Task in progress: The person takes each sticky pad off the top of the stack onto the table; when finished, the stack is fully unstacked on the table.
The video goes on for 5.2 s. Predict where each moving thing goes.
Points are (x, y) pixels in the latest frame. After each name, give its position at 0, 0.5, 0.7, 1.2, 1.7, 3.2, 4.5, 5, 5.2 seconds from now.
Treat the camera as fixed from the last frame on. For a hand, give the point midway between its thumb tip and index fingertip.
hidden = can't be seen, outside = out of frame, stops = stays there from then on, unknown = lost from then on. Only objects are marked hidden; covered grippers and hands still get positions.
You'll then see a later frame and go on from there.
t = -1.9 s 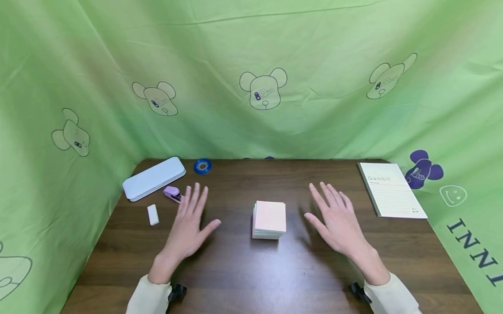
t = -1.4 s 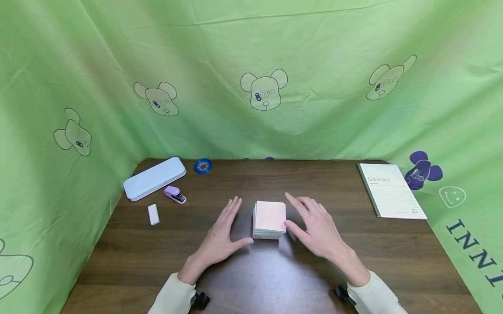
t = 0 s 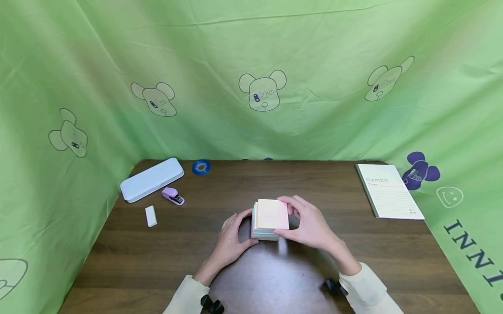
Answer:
pink sticky pad: (273, 214) (293, 182) (293, 182) (291, 179) stops
pale yellow sticky pad: hidden (269, 217) (269, 217) (269, 217) (269, 217) (269, 217) (288, 202) (316, 188) (320, 187)
right hand: (281, 218) (300, 185) (299, 184) (300, 181) (300, 176) (278, 216) (295, 205) (323, 190) (327, 189)

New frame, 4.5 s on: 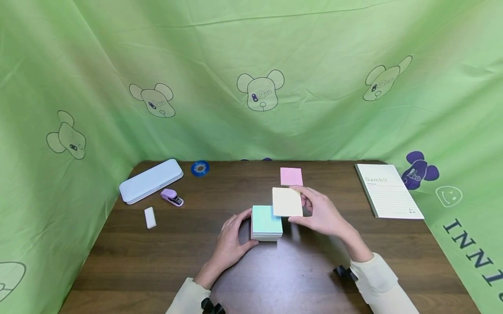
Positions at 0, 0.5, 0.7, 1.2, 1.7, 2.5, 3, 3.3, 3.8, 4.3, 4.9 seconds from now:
pale yellow sticky pad: (287, 202) (315, 188) (319, 187) (317, 183) (314, 177) stops
mint blue sticky pad: (267, 219) (267, 219) (267, 219) (267, 219) (267, 219) (267, 219) (267, 219) (267, 219) (267, 219) (267, 219) (284, 207)
right hand: (294, 205) (322, 190) (326, 189) (325, 184) (322, 179) (320, 184) (299, 198) (282, 211) (271, 223) (272, 223) (288, 211)

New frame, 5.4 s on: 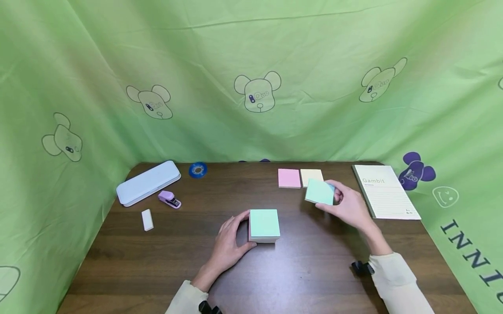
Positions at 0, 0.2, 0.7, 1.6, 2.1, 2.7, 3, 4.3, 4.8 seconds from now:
mint blue sticky pad: (320, 192) (331, 189) (339, 190) (337, 179) stops
mint blue sticky pad: (265, 222) (265, 222) (265, 222) (265, 222) (265, 222) (265, 222) (265, 222) (265, 221) (292, 198)
right hand: (325, 195) (337, 192) (346, 193) (346, 183) (348, 182) (334, 186) (311, 195) (272, 225) (296, 202)

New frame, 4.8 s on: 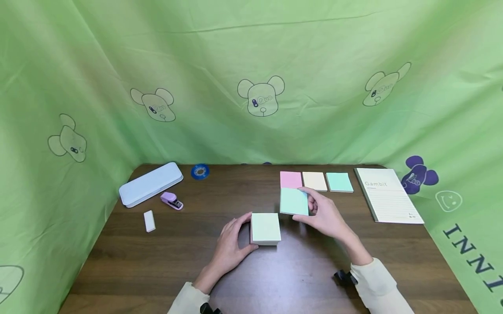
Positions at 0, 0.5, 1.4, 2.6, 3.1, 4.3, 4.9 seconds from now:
light green sticky pad: (266, 227) (266, 227) (266, 227) (266, 227) (281, 217) (320, 206) (320, 206)
right hand: (298, 205) (301, 210) (302, 205) (271, 230) (285, 221) (328, 208) (328, 205)

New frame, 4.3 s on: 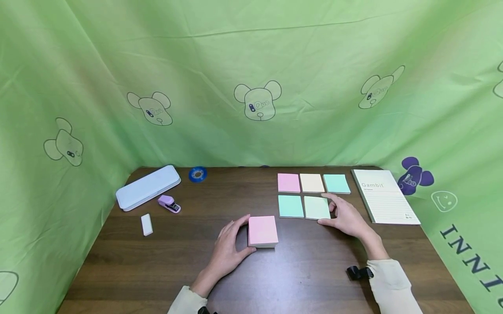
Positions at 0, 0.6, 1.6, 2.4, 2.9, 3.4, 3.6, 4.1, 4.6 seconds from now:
pink sticky pad: (263, 229) (263, 229) (263, 229) (269, 229) (299, 218) (336, 208) (343, 209) stops
right hand: (325, 209) (325, 206) (271, 231) (275, 231) (305, 222) (344, 211) (350, 212) stops

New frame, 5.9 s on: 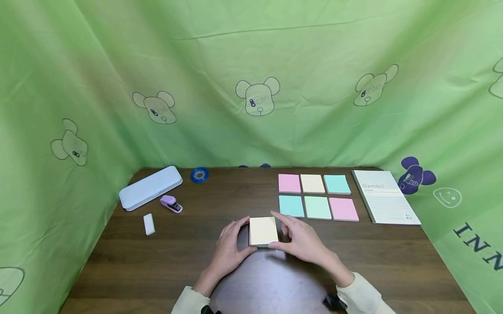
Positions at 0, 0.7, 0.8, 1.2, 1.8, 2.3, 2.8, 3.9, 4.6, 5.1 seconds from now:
pale yellow sticky pad: (263, 230) (265, 232) (265, 232) (274, 231) (292, 232) (293, 233) (288, 236) stops
pink sticky pad: hidden hidden hidden (260, 231) (260, 231) (260, 231) (260, 231) (262, 229) (283, 227) (312, 229)
right hand: (274, 230) (271, 238) (272, 240) (282, 237) (301, 238) (301, 240) (296, 236) (270, 234) (290, 232) (320, 234)

